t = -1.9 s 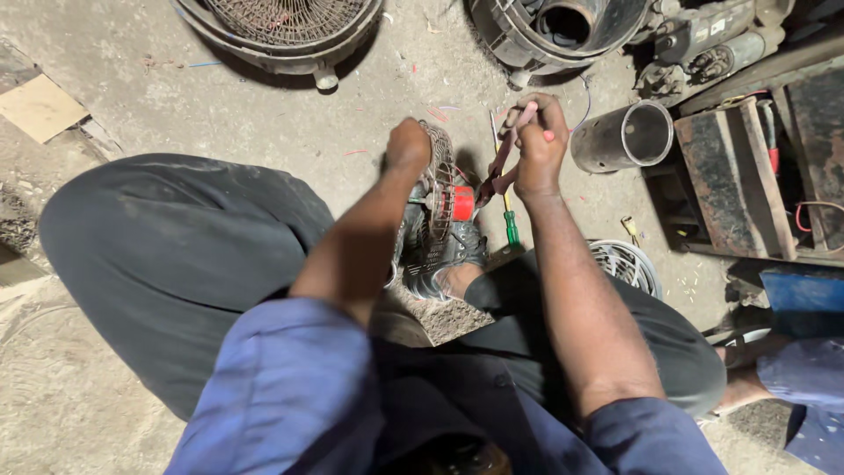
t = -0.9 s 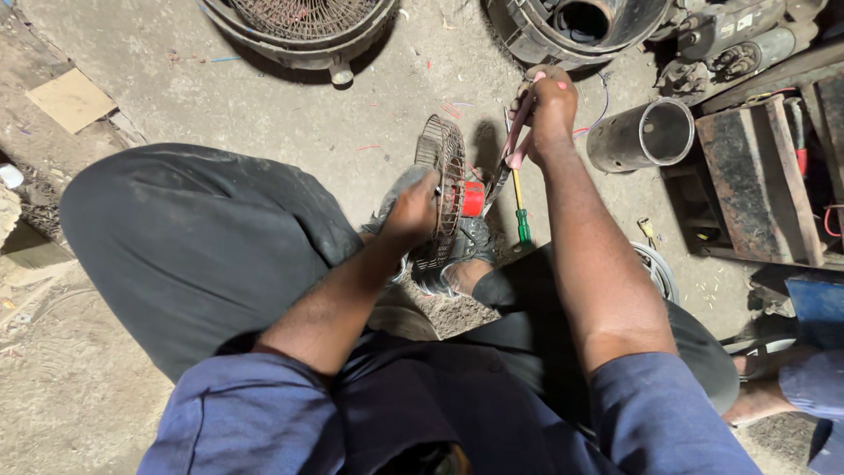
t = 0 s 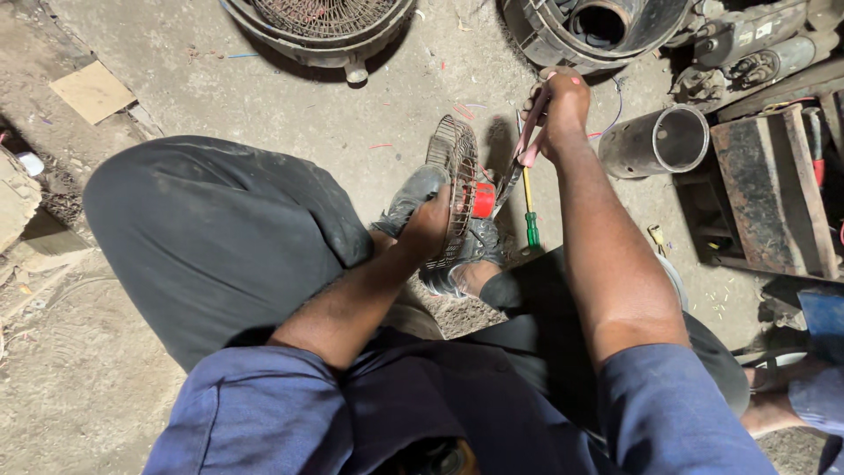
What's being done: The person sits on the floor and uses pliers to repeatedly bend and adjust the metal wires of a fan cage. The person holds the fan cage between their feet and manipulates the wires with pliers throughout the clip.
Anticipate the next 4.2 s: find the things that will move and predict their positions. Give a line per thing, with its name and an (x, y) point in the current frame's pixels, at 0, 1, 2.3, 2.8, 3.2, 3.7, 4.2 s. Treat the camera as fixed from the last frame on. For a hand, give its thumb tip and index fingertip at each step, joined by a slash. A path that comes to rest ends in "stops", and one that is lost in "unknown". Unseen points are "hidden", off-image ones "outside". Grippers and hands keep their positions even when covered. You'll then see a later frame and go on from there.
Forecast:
small metal socket wrench: (433, 195) hidden hidden hidden (426, 152) (423, 147) (420, 143)
left hand: (450, 206)/(448, 196) (444, 186)/(445, 172) (448, 200)/(450, 186) (447, 180)/(446, 172) (437, 160)/(428, 160) (437, 213)/(438, 204) (431, 147)/(424, 154)
right hand: (551, 69)/(544, 70) (549, 78)/(543, 70) (551, 78)/(545, 77) (541, 85)/(534, 84) (539, 81)/(532, 81) (537, 82)/(531, 80) (530, 81)/(524, 78)

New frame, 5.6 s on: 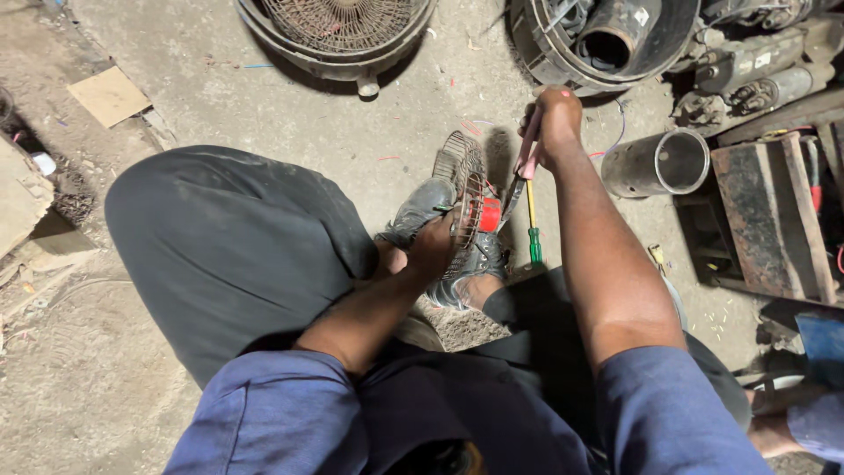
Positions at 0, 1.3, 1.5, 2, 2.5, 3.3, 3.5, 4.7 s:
pink-handled pliers: (522, 161) (542, 168) stops
left hand: (463, 226)/(457, 208) (475, 151)/(478, 174) (472, 157)/(466, 172) (458, 213)/(459, 198) (460, 204)/(460, 183) (477, 174)/(469, 179) (456, 170)/(455, 182) (462, 180)/(461, 192)
right hand: (538, 84)/(535, 88) (570, 121)/(567, 105) (571, 105)/(568, 96) (571, 90)/(563, 87) (574, 90)/(566, 89) (567, 115)/(562, 108) (566, 110)/(560, 105) (569, 112)/(565, 97)

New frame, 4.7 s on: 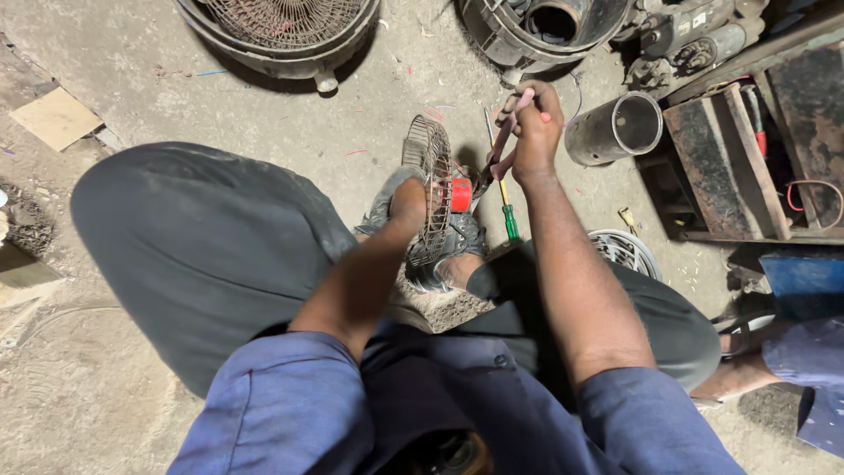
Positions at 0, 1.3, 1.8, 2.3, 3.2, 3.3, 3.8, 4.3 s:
wire fan cage with red motor: (437, 191) (430, 167) (426, 164) (425, 168) (421, 167) stops
pink-handled pliers: (498, 150) (495, 145) (492, 142) (494, 146) (498, 144) (491, 138) (529, 155) (604, 148)
small metal socket wrench: hidden (420, 154) (415, 149) (408, 147) (395, 143) (390, 136) (378, 73) (445, 115)
long thin screw: hidden hidden hidden hidden (470, 166) (470, 163) (467, 167) (528, 153)
left hand: (428, 175)/(430, 188) (417, 143)/(436, 161) (412, 140)/(432, 154) (431, 159)/(420, 164) (403, 136)/(400, 151) (400, 128)/(396, 143) (396, 59)/(390, 74) (462, 118)/(453, 120)
right hand: (522, 95)/(517, 79) (519, 141)/(520, 106) (517, 140)/(521, 107) (520, 139)/(522, 106) (517, 133)/(519, 105) (506, 135)/(505, 104) (578, 123)/(590, 103) (644, 139)/(668, 112)

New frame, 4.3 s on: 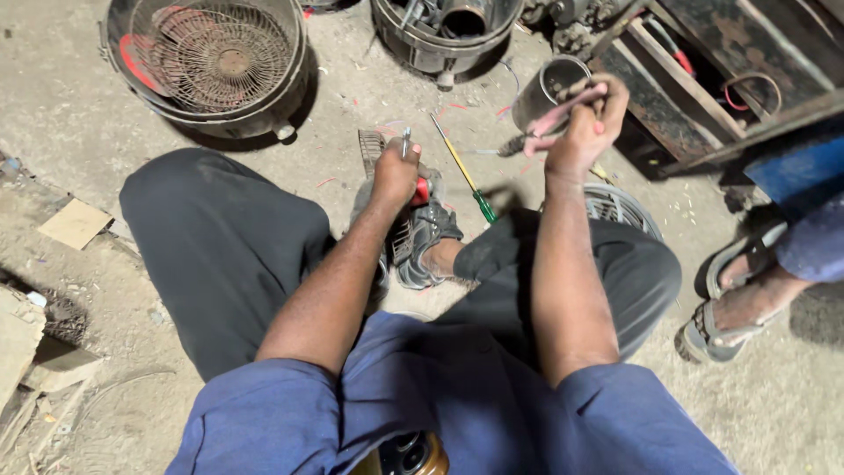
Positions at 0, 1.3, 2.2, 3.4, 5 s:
wire fan cage with red motor: (393, 193) (399, 195) (384, 189) (368, 198) hidden
pink-handled pliers: (549, 125) (512, 175) hidden hidden hidden
small metal socket wrench: (405, 142) (394, 152) (455, 151) (332, 232) hidden
long thin screw: (485, 152) (458, 202) (458, 202) (458, 202) hidden
left hand: (420, 140)/(414, 145) (403, 161)/(391, 165) (458, 163)/(446, 162) (346, 234)/(353, 227) unknown
right hand: (580, 107)/(591, 77) (540, 159)/(579, 145) (398, 213)/(395, 197) (386, 216)/(385, 191) (390, 191)/(393, 173)

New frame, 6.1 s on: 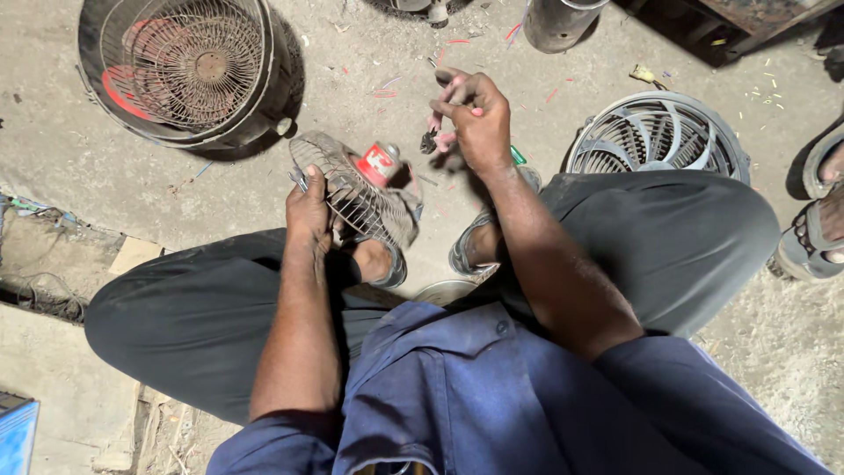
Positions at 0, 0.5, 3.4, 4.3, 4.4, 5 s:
wire fan cage with red motor: (353, 187) (379, 188) (372, 176) (356, 193) (355, 196) (348, 192)
pink-handled pliers: (440, 121) (438, 135) hidden (455, 179) stops
small metal socket wrench: (299, 178) (341, 170) (331, 163) (297, 177) (289, 184) (278, 180)
left hand: (316, 164)/(332, 180) (361, 162)/(371, 173) (355, 150)/(363, 154) (319, 171)/(326, 191) (309, 178)/(319, 197) (297, 170)/(308, 191)
right hand: (439, 104)/(456, 97) (435, 112)/(435, 80) unknown

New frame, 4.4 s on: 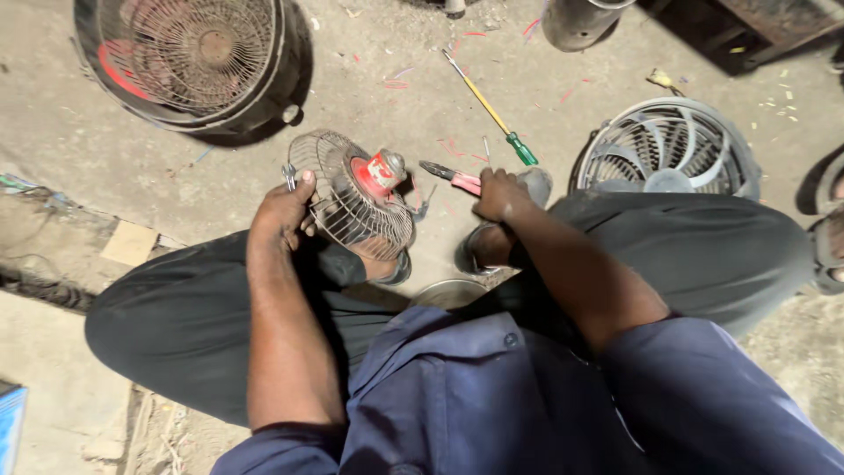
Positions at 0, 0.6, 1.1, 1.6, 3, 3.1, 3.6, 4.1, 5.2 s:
wire fan cage with red motor: (356, 191) (349, 187) (376, 175) (400, 133) (367, 166) (380, 166) (399, 171) (399, 172) (407, 173)
pink-handled pliers: (458, 178) (454, 178) (453, 181) (462, 181) (478, 143) (492, 117) (476, 106) (474, 112) (453, 108)
small metal socket wrench: (289, 177) (277, 172) (331, 144) (422, 191) (320, 151) (346, 152) (376, 154) (387, 168) (406, 184)
left hand: (309, 171)/(319, 191) (297, 162)/(308, 184) (356, 129)/(358, 138) (430, 194)/(423, 190) (345, 143)/(348, 144) (366, 144)/(365, 137) (395, 154)/(388, 146) (404, 172)/(395, 161) (419, 194)/(412, 179)
right hand: (478, 205)/(487, 179) (468, 189)/(475, 190) (465, 203)/(454, 204) (473, 212)/(459, 200) (469, 108)/(479, 107) (486, 81)/(504, 69) (485, 78)/(480, 55) (471, 91)/(480, 57) (455, 82)/(441, 64)

